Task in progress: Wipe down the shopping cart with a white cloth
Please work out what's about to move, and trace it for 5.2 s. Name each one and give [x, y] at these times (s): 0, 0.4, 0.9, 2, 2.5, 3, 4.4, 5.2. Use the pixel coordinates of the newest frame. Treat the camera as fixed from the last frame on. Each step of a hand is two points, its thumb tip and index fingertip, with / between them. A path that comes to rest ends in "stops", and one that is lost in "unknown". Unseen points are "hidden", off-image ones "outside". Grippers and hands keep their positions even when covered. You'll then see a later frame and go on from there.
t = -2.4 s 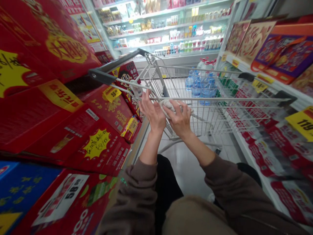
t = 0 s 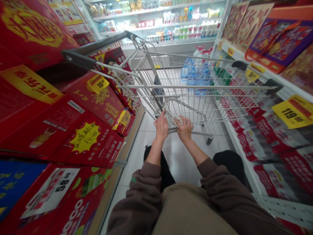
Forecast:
white cloth: [182, 123] [181, 122] [172, 110] [156, 102] [146, 100] [145, 102] [161, 123] [168, 122]
metal wire shopping cart: [181, 90] [181, 89] [180, 90] [173, 93] [170, 92] [171, 94] [175, 90] [178, 93]
left hand: [164, 117]/[165, 112] [160, 123]/[159, 118] [145, 113]/[148, 107] [131, 107]/[129, 95] [120, 103]/[127, 90] [109, 96]/[123, 86] [136, 110]/[150, 107] [143, 118]/[156, 115]
right hand: [179, 127]/[174, 121] [179, 128]/[175, 122] [170, 117]/[165, 111] [157, 111]/[150, 103] [147, 111]/[140, 104] [143, 109]/[135, 103] [159, 129]/[154, 125] [167, 125]/[164, 118]

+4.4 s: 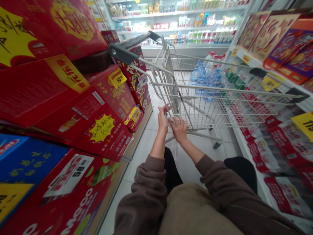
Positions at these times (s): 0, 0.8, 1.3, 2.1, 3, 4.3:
white cloth: [175, 122] [183, 122] [181, 124] [188, 124] [190, 132] [182, 133]
left hand: [157, 106]/[168, 105] [161, 115]/[172, 114] [163, 119]/[172, 114] [167, 120]/[174, 117] [168, 124]/[176, 125] [168, 124]/[179, 128]
right hand: [173, 128]/[168, 123] [182, 125]/[180, 118] [183, 129]/[181, 122] [186, 129]/[183, 123] [188, 132]/[186, 126] [185, 136]/[184, 131]

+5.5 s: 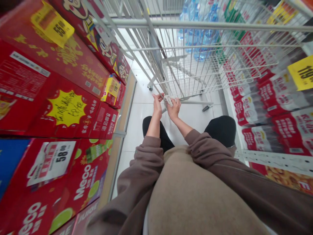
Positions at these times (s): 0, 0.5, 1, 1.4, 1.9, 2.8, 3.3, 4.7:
white cloth: [169, 101] [169, 104] [162, 107] [159, 105] [150, 89] [163, 64] [186, 63] [190, 59]
metal wire shopping cart: [181, 46] [181, 46] [181, 44] [180, 44] [182, 40] [190, 23] [188, 32] [194, 30]
left hand: [152, 93]/[165, 95] [151, 93]/[164, 95] [142, 87]/[158, 89] [138, 81]/[154, 80] [131, 78]/[151, 78] [108, 33]/[95, 6] [185, 23]/[174, 40] [163, 0]/[184, 12]
right hand: [171, 101]/[172, 98] [167, 105]/[168, 103] [163, 97]/[165, 97] [160, 92]/[162, 93] [149, 90]/[151, 86] [162, 71]/[155, 60] [183, 65]/[179, 56] [188, 66]/[184, 56]

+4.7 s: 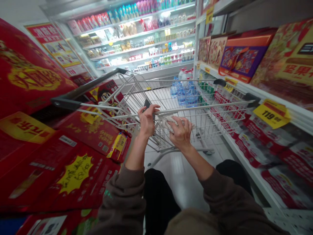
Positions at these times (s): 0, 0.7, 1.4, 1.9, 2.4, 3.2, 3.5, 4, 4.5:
white cloth: [173, 124] [185, 120] [194, 114] [206, 113] [212, 115] [224, 113] [225, 114] [229, 113] [234, 111]
metal wire shopping cart: [167, 116] [173, 113] [180, 111] [183, 110] [186, 110] [187, 109] [185, 108] stops
left hand: [146, 116]/[162, 107] [163, 110]/[171, 112] [186, 102]/[191, 106] [207, 101]/[206, 105] [209, 98]/[210, 107] [223, 95]/[215, 101] [224, 101]/[220, 103] [231, 102]/[225, 102] [233, 102]/[225, 103]
right hand: [173, 128]/[168, 123] [183, 126]/[177, 120] [195, 120]/[191, 114] [203, 117]/[199, 113] [210, 119]/[208, 112] [223, 118]/[221, 111] [223, 120]/[220, 115] [226, 119]/[224, 112] [231, 117]/[229, 111]

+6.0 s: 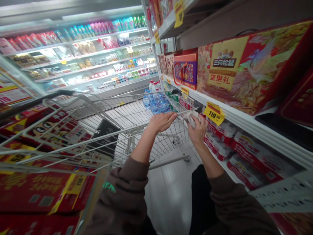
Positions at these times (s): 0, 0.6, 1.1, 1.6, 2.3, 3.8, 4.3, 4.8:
white cloth: [192, 118] [192, 127] [197, 119] [198, 118] [204, 120] [200, 125] [188, 124] [188, 125]
metal wire shopping cart: [124, 130] [127, 130] [126, 130] [126, 130] [124, 130] [121, 133] [119, 134] [117, 135]
left hand: [178, 114]/[178, 115] [186, 107]/[187, 110] [189, 107]/[187, 111] [189, 109]/[187, 111] [189, 108]/[187, 111] [175, 115]/[172, 120] [157, 123]/[162, 120] [157, 124]/[162, 122]
right hand: [191, 123]/[190, 116] [190, 131]/[189, 126] [193, 123]/[194, 115] [196, 123]/[197, 114] [200, 122]/[202, 115] [197, 129]/[196, 121] [186, 129]/[186, 120] [187, 130]/[189, 118]

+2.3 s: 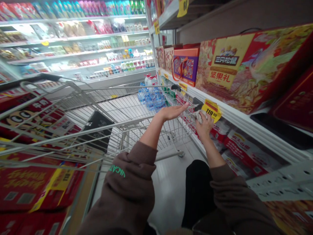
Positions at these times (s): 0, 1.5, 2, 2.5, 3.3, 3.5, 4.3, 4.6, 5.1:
white cloth: [201, 117] [197, 122] [186, 120] [186, 121] [178, 123] [179, 122] [165, 125] [171, 122] [169, 123]
metal wire shopping cart: [120, 123] [117, 127] [114, 127] [112, 129] [112, 130] [111, 128] [115, 127] stops
left hand: [190, 103]/[186, 107] [175, 110]/[171, 115] [157, 117]/[161, 114] [156, 118]/[161, 116] [156, 118]/[159, 119] stops
right hand: [197, 119]/[199, 112] [194, 126]/[194, 117] [184, 125]/[184, 116] [185, 126]/[187, 114] [176, 128]/[175, 119] [177, 127]/[175, 119] [165, 130]/[161, 123] [171, 127]/[170, 119] [167, 127]/[167, 120]

